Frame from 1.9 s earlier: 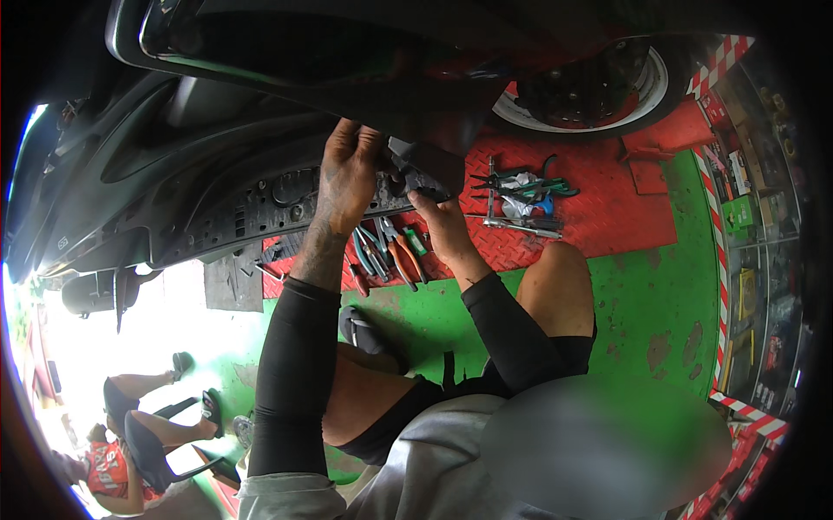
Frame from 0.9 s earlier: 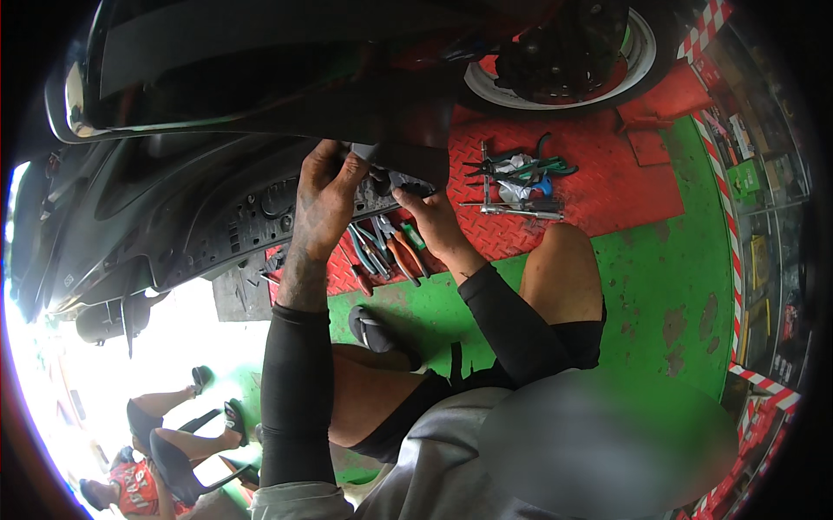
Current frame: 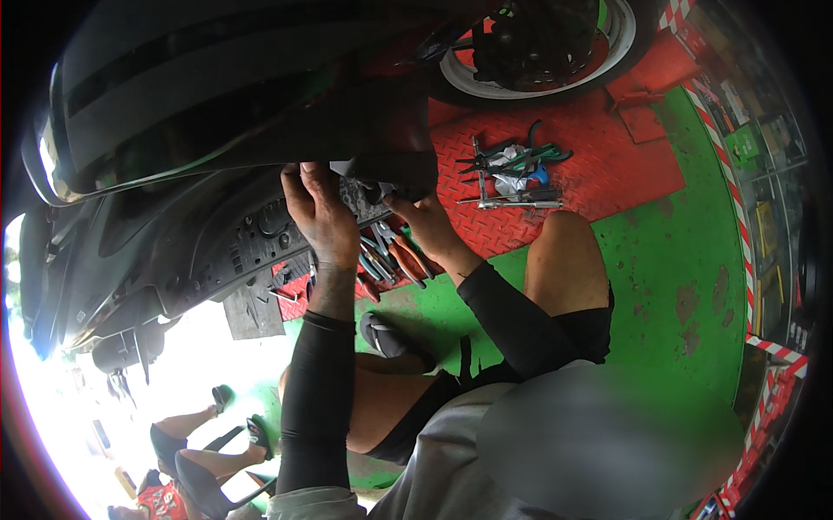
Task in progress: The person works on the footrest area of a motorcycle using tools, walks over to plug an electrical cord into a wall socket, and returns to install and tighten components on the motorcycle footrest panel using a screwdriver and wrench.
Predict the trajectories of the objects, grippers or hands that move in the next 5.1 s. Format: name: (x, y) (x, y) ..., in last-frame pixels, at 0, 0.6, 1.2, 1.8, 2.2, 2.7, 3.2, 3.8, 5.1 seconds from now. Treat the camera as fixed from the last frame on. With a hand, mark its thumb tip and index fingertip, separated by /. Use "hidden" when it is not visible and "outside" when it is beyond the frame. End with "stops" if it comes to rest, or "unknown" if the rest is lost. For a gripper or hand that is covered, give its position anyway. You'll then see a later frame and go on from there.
L-shaped metal socket wrench: hidden hidden (317, 211) (382, 224) (396, 198) (394, 205) (383, 231) (368, 235) (229, 270)
left hand: (303, 162)/(313, 148) (291, 156)/(311, 132) (301, 173)/(319, 176) (369, 193)/(366, 191) (366, 179)/(366, 183) (364, 178)/(355, 167) (380, 196)/(373, 187) (340, 210)/(324, 178) (190, 255)/(170, 231)
right hand: (388, 196)/(382, 179) (389, 199)/(385, 181) (410, 208)/(416, 194) (398, 253)/(394, 266) (420, 207)/(427, 230) (420, 223)/(424, 234) (396, 258)/(401, 258) outside/(702, 490) (324, 361)/(304, 311)

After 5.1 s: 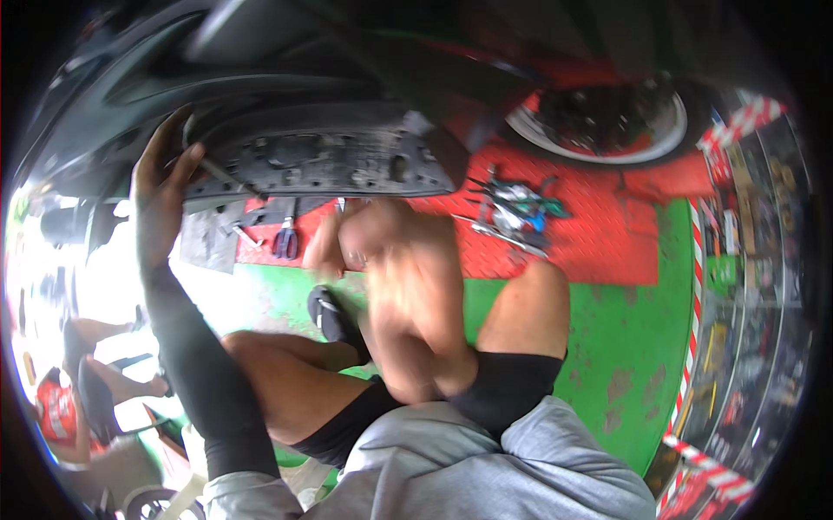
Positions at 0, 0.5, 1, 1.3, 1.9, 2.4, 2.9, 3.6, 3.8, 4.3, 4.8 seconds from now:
L-shaped metal socket wrench: (228, 179) (221, 122) (224, 116) (225, 113) hidden hidden hidden (208, 99) (232, 125) (234, 118) (237, 110)
left hand: (197, 145)/(188, 111) (232, 113)/(201, 114) (232, 114)/(199, 120) (235, 110)/(204, 113) (232, 120)/(219, 101) (211, 107)/(208, 111) (228, 105)/(214, 111) (198, 110)/(185, 110) (210, 130)/(207, 126) (207, 125)/(211, 126) (207, 121)/(205, 113)
right hand: (355, 303)/(354, 240) (278, 141)/(276, 123) (258, 132)/(252, 121) (261, 133)/(259, 121) (257, 123)/(257, 115) (254, 129)/(250, 121) (251, 123)/(244, 115) (240, 122)/(233, 111) (262, 126)/(255, 120) (246, 124)/(239, 122) (241, 127)/(233, 121)

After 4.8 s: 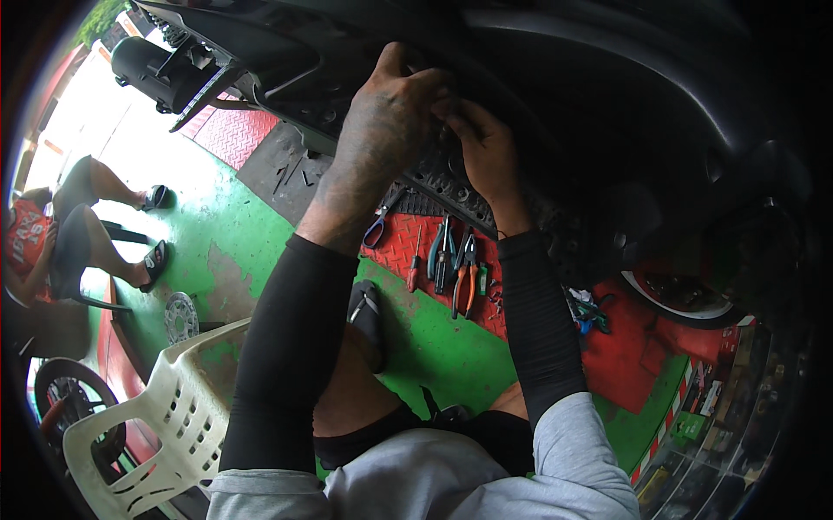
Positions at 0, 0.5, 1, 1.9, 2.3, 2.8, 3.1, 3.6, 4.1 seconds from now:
L-shaped metal socket wrench: (457, 98) (460, 93) (467, 99) (480, 110) (445, 94) (451, 97) (454, 99) (459, 103) hidden
left hand: (444, 91)/(444, 82) (481, 116)/(449, 98) (462, 122)/(472, 102) (501, 123)/(478, 97) (462, 98)/(456, 89) (470, 90)/(463, 89) (487, 124)/(469, 103) (459, 87)/(453, 89) (475, 104)/(474, 92)
right hand: (449, 116)/(440, 103) (457, 125)/(453, 116) (454, 122)/(452, 109) (450, 122)/(448, 120) (454, 117)/(443, 116) (457, 127)/(452, 121) (458, 122)/(459, 128) (445, 126)/(443, 111) (454, 119)/(449, 112)

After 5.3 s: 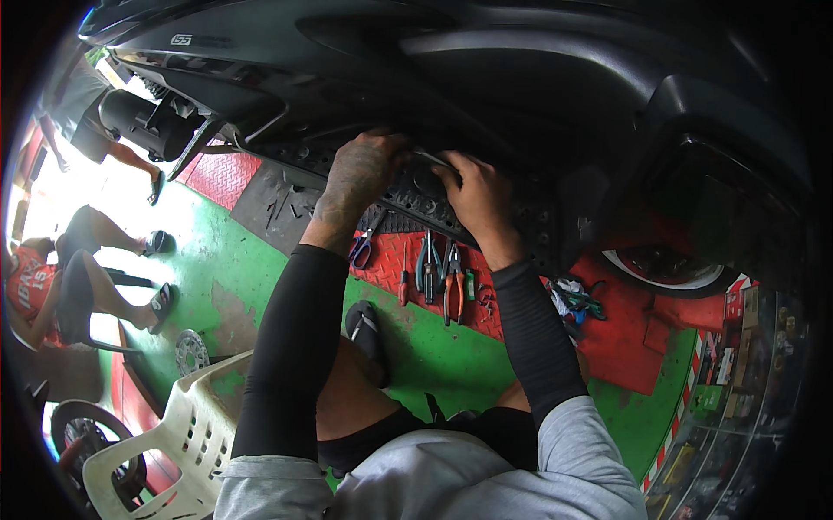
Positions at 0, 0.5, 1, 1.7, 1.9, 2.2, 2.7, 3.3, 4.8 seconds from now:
L-shaped metal socket wrench: (429, 157) (422, 154) (424, 194) (386, 200) (375, 202) (359, 205) (437, 159) (444, 173) (431, 166)
left hand: (408, 153)/(407, 144) (403, 154)/(400, 149) (394, 166)/(404, 152) (400, 164)/(406, 155) (399, 160)/(404, 151) (397, 151)/(398, 140) (404, 157)/(411, 146) stops
right hand: (438, 166)/(441, 154) (438, 162)/(437, 152) (435, 191)/(430, 209) (360, 199)/(345, 204) (349, 197)/(342, 195) (366, 195)/(353, 197) (457, 159)/(458, 171) (470, 186)/(463, 183) (451, 173)/(457, 189)

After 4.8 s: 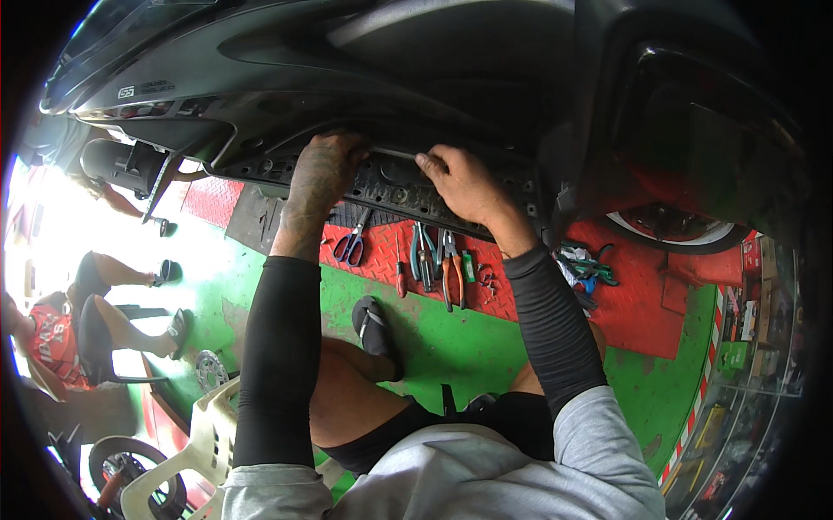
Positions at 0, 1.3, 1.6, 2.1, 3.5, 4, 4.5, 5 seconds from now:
L-shaped metal socket wrench: (394, 153) (381, 177) (421, 204) (385, 264) stops
long dark-handled screwdriver: (426, 264) (426, 264) (426, 264) (426, 264) (400, 275) (418, 228) (432, 221) (467, 205)
small screw: hidden hidden hidden hidden hidden (504, 218) (504, 214) (514, 199)
left hand: (364, 151)/(367, 141) (363, 157)/(374, 140) (372, 172)/(380, 157) (381, 267)/(373, 276) (380, 279)/(376, 258) (395, 252)/(394, 218) (410, 244)/(412, 213) (439, 226)/(442, 200)
right hand: (417, 157)/(429, 171) (394, 182)/(378, 197) (459, 219)/(429, 237) (498, 293)/(503, 280) (497, 286)/(483, 283) (523, 226)/(508, 219) (524, 218)/(509, 216) (529, 205)/(517, 201)

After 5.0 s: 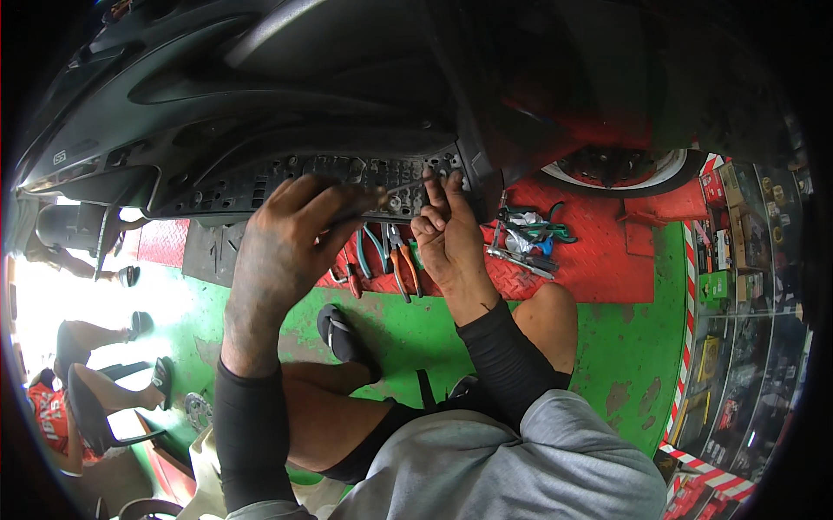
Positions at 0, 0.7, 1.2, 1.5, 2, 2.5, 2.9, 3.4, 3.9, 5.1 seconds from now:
long dark-handled screwdriver: (377, 194) (432, 147) hidden hidden hidden hidden hidden hidden hidden (355, 239)
small screw: hidden hidden hidden (450, 317) (440, 307) (438, 316) (438, 313) (438, 314) (444, 314) (431, 201)
left hand: (357, 220)/(355, 194) (415, 132)/(419, 115) (420, 128)/(419, 115) (438, 124)/(431, 111) (430, 136)/(442, 120) (428, 131)/(437, 122) (433, 132)/(436, 125) (424, 128)/(439, 124) (419, 141)/(429, 133) (344, 261)/(326, 230)
right hand: (456, 180)/(445, 178) (444, 181)/(454, 171) (450, 327)/(449, 312) (447, 317)/(442, 312) (450, 311)/(438, 308) (441, 318)/(435, 312) (440, 320)/(435, 311) (446, 315)/(440, 312) (453, 312)/(445, 311) (448, 199)/(438, 200)

